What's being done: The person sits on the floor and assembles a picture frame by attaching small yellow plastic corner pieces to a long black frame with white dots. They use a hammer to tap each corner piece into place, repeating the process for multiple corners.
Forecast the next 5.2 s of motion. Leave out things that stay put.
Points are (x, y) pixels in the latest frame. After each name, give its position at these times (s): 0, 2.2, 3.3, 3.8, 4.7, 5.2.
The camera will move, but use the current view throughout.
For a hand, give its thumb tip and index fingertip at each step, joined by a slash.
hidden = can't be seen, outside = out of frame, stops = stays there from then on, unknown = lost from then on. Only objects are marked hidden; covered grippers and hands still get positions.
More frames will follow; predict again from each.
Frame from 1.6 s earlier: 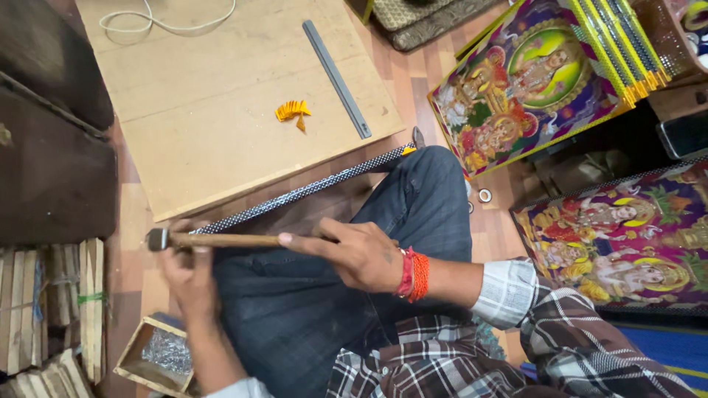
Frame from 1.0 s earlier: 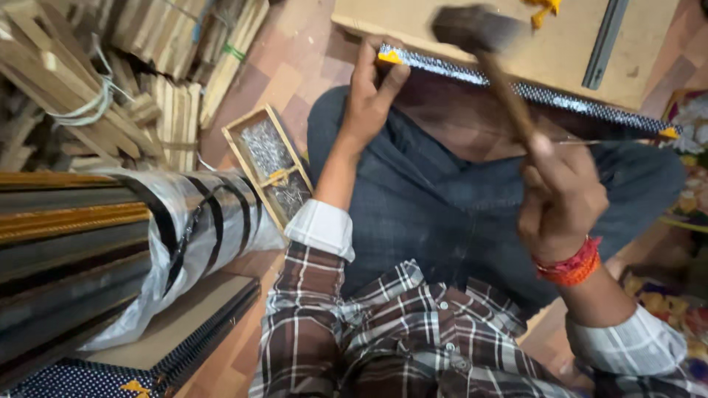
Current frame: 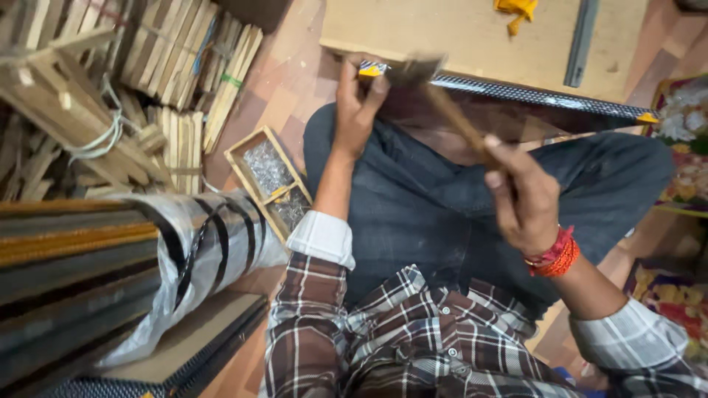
wooden-handled hammer: (465, 127) (483, 251) stops
black white-dotted picture frame with red and pink deity print: (509, 105) (690, 160) (680, 150) stops
black white-dotted picture frame with multicolored deity print: (669, 298) (669, 298) outside outside (343, 92) (374, 77)
small stack of yellow corner pieces: (514, 25) (514, 25) (514, 25) (514, 25) (499, 44) (491, 55)
left hand: (379, 77)/(374, 67) (353, 78)/(349, 58) (362, 70)/(361, 54) (658, 142)/outside (361, 96)/(338, 66) (489, 71)/(493, 44)
right hand: (492, 174)/(492, 147) outside outside outside (483, 47)/(486, 39) (498, 70)/(517, 31)

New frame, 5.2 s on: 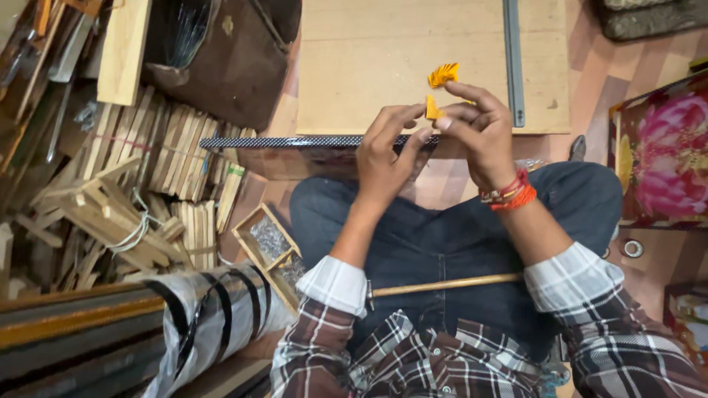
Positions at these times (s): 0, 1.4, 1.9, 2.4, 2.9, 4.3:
yellow plastic corner piece: (431, 108) (421, 138) (420, 141) (430, 136) (429, 132) (426, 150)
small stack of yellow corner pieces: (434, 113) (468, 98) stops
left hand: (427, 129)/(423, 108) (403, 149)/(416, 127) (403, 147)/(415, 129) (303, 160)/(294, 143) (279, 228)/(278, 222) (413, 154)/(416, 144)
right hand: (443, 124)/(451, 90) (426, 142)/(432, 133) (425, 143)/(431, 139) (439, 140)/(444, 129) (440, 137)/(444, 136) (452, 300)/(433, 267)

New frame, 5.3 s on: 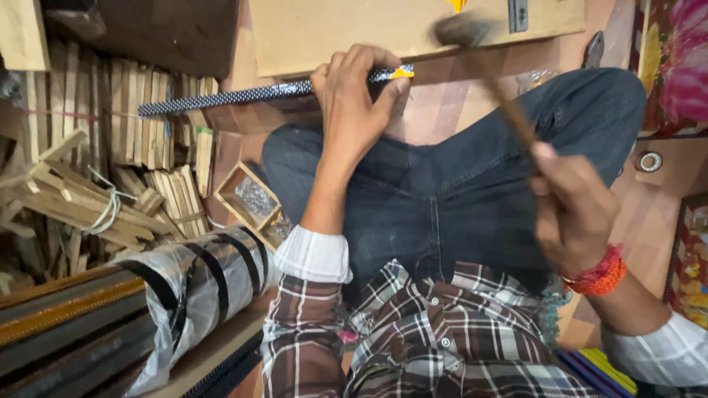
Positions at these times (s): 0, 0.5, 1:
wooden-handled hammer: (511, 113) (469, 109) (465, 114)
left hand: (402, 83)/(392, 62) (396, 86)/(378, 42) (394, 82)/(378, 38)
right hand: (538, 167)/(539, 140) (516, 173)/(500, 136) (530, 177)/(502, 134)

